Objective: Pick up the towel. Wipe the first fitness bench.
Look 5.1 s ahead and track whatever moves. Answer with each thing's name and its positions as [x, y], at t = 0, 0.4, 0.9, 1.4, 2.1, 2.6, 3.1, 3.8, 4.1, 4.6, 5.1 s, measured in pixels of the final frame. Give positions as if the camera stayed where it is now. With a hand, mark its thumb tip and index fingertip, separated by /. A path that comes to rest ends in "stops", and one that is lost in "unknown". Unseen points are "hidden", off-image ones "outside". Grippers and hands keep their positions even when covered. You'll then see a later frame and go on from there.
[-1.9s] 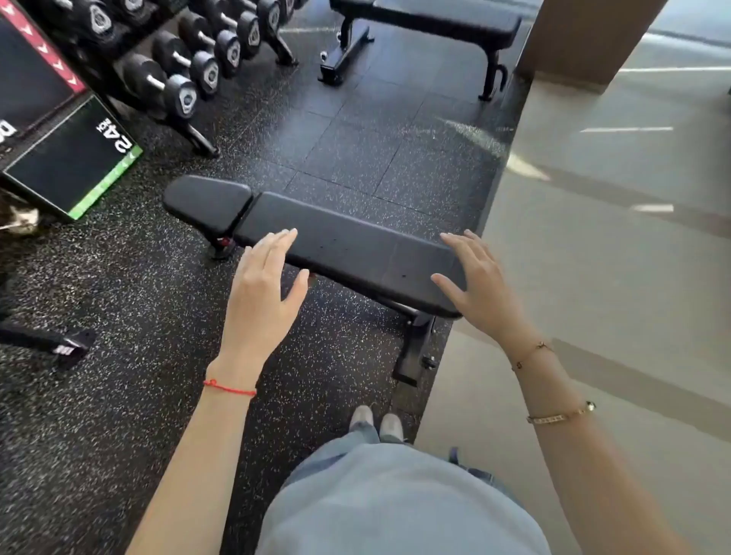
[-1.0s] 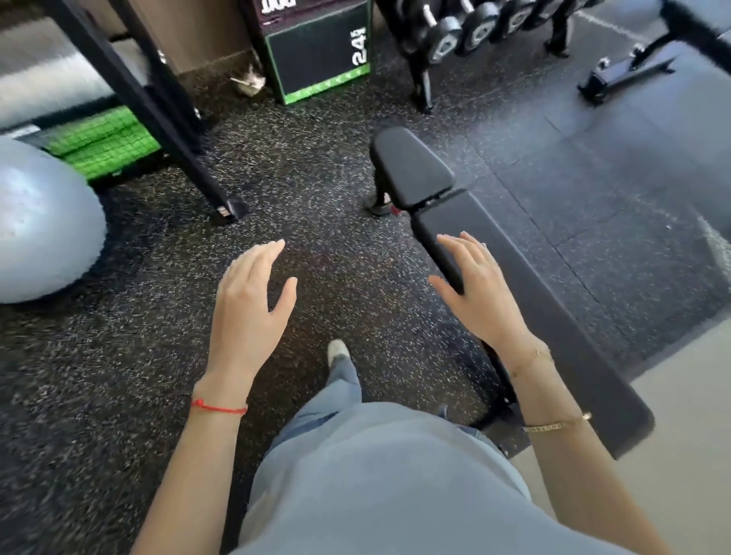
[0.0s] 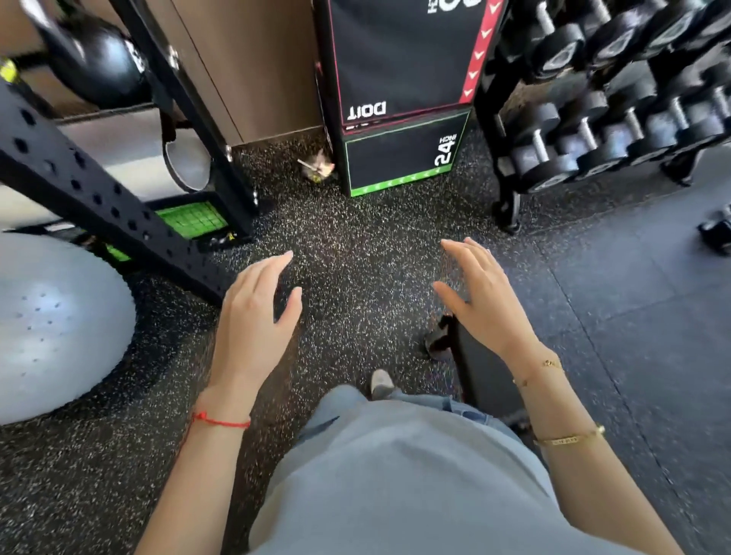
white towel: hidden hidden outside outside outside outside outside outside [430, 41] [423, 176] [487, 249]
left hand: [294, 289]/[286, 254] [310, 142]/[304, 120] outside outside outside outside outside outside [395, 5]/[411, 2] [399, 111]/[418, 110] [471, 171]/[493, 170]
right hand: [438, 282]/[448, 241] [416, 145]/[424, 117] [405, 19]/outside outside outside outside outside outside [428, 49]/[449, 46] [418, 183]/[443, 188] [480, 258]/[506, 267]

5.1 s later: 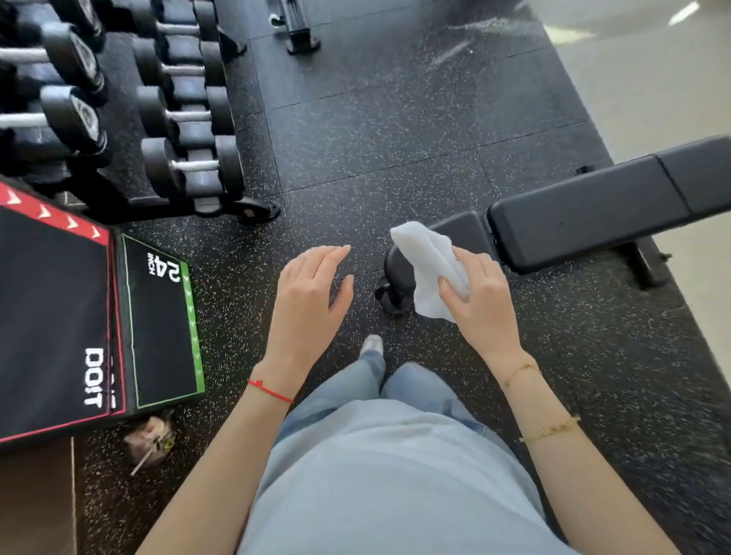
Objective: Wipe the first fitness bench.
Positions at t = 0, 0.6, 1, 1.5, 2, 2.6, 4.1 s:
white towel: [432, 269] [487, 222] [472, 240] [457, 246] [456, 241] [447, 251] [468, 264]
left hand: [344, 277]/[342, 249] [425, 233]/[418, 212] [430, 251]/[423, 235] [412, 271]/[406, 259] [411, 265]/[402, 251] stops
right hand: [444, 278]/[454, 252] [501, 229]/[502, 206] [482, 243]/[480, 226] [463, 252]/[463, 231] [452, 249]/[448, 229] [434, 254]/[431, 234] [455, 266]/[453, 245]

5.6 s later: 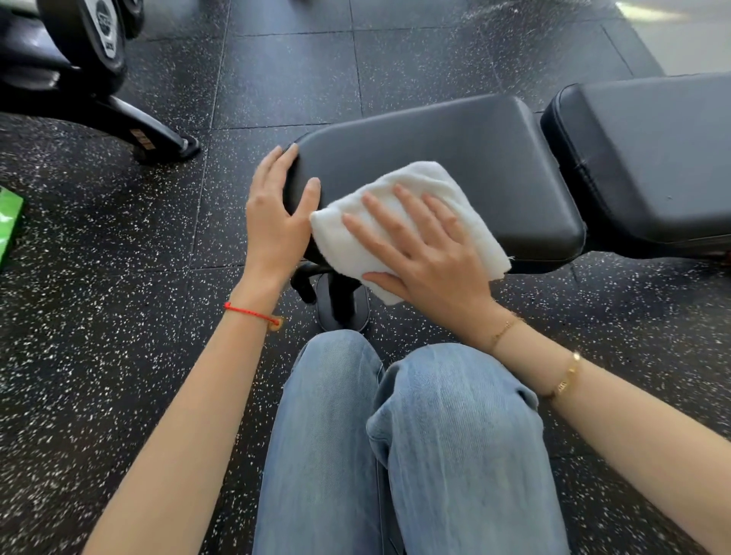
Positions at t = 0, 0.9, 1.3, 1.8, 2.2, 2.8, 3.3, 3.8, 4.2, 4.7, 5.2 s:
white towel: [409, 230] [474, 148] [389, 137] [383, 137] [478, 125] [468, 195] [422, 220] [487, 237] [454, 233] [438, 231] [447, 231]
left hand: [313, 182]/[295, 149] [317, 170]/[300, 142] [314, 158]/[297, 137] [315, 161]/[297, 137] [320, 160]/[309, 134] [323, 164]/[319, 137] [306, 189]/[319, 169] [323, 224]/[332, 197] [326, 222]/[333, 198] stops
right hand: [367, 259]/[363, 206] [425, 151]/[435, 110] [347, 132]/[346, 115] [346, 123]/[345, 119] [439, 129]/[436, 95] [429, 207]/[421, 154] [377, 249]/[371, 190] [436, 258]/[458, 206] [408, 261]/[417, 204] [385, 257]/[395, 199] [392, 257]/[407, 195]

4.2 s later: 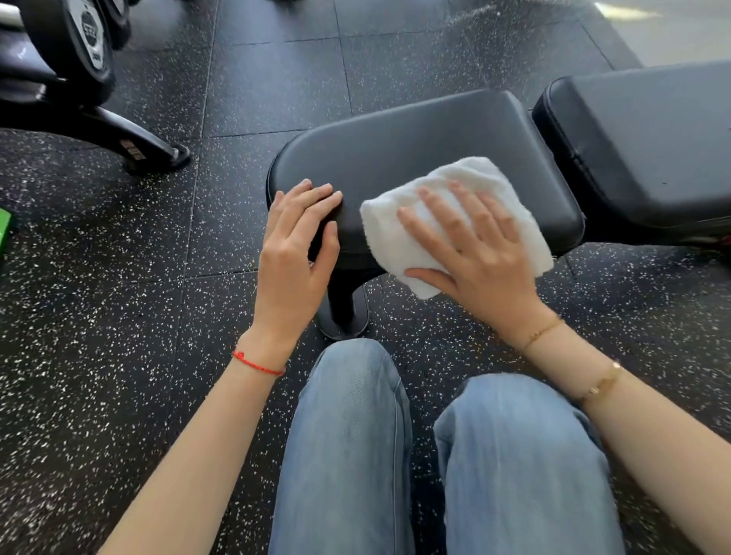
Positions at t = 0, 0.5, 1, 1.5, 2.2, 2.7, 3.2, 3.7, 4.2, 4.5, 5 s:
white towel: [455, 225] [439, 224] [448, 224] [493, 212] [637, 147] [633, 142] [628, 124] [621, 106] [633, 100] [678, 142] [706, 154]
left hand: [326, 219]/[332, 195] [327, 215]/[337, 194] [327, 216]/[337, 194] [352, 212]/[350, 185] [499, 185]/[485, 154] [551, 170]/[528, 140] [544, 175]/[525, 144] [544, 163]/[523, 136] stops
right hand: [409, 256]/[416, 198] [386, 253]/[395, 193] [394, 253]/[406, 190] [440, 236]/[445, 173] [609, 150]/[602, 127] [602, 147]/[584, 108] [598, 128]/[581, 91] [592, 106]/[577, 71] [604, 97]/[590, 66] [648, 148]/[619, 108] [674, 159]/[643, 116]

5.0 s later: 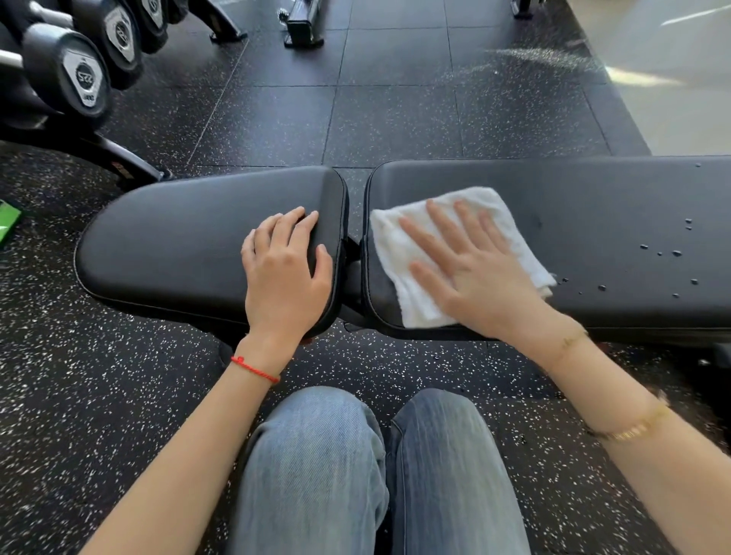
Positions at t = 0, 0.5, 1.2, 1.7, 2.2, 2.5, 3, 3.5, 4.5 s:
white towel: [458, 256] [423, 239] [455, 252] [449, 268] [480, 300] [452, 300] [448, 224] [432, 184] [455, 189]
left hand: [317, 246]/[308, 215] [317, 246]/[307, 215] [316, 247]/[308, 215] [317, 248]/[310, 217] [346, 268]/[353, 253] [352, 271]/[356, 256] [332, 260]/[330, 234] [322, 258]/[322, 226] [321, 256]/[320, 226]
right hand: [418, 258]/[406, 210] [382, 242]/[372, 198] [417, 253]/[405, 209] [402, 276]/[395, 226] [432, 333]/[434, 274] [402, 329]/[404, 273] [402, 232]/[401, 188] [388, 182]/[389, 151] [411, 194]/[412, 153]

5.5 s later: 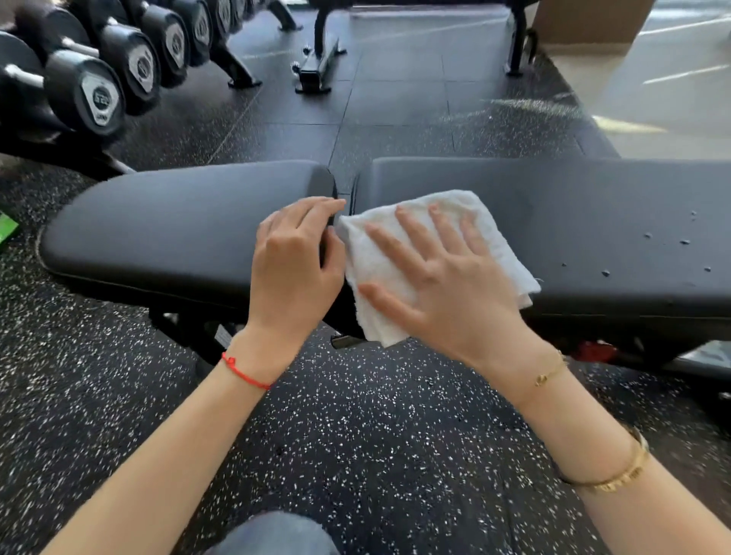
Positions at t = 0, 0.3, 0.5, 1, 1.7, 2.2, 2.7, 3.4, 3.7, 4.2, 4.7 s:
white towel: [435, 264] [509, 291] [491, 295] [554, 291] [553, 188] [581, 239] [587, 244] [683, 233] [589, 191] [629, 186] [714, 272]
left hand: [326, 232]/[338, 205] [369, 255]/[372, 214] [370, 254]/[374, 228] [390, 245]/[394, 219] [421, 220]/[415, 191] [416, 224]/[415, 193] [420, 222]/[415, 198] [469, 228]/[459, 208] stops
right hand: [369, 281]/[375, 217] [443, 311]/[464, 252] [427, 320]/[444, 261] [501, 291]/[504, 231] [505, 180]/[508, 149] [529, 240]/[526, 191] [536, 250]/[522, 196] [634, 238]/[614, 188] [548, 195]/[535, 158] [586, 187]/[573, 153] [665, 283]/[639, 224]

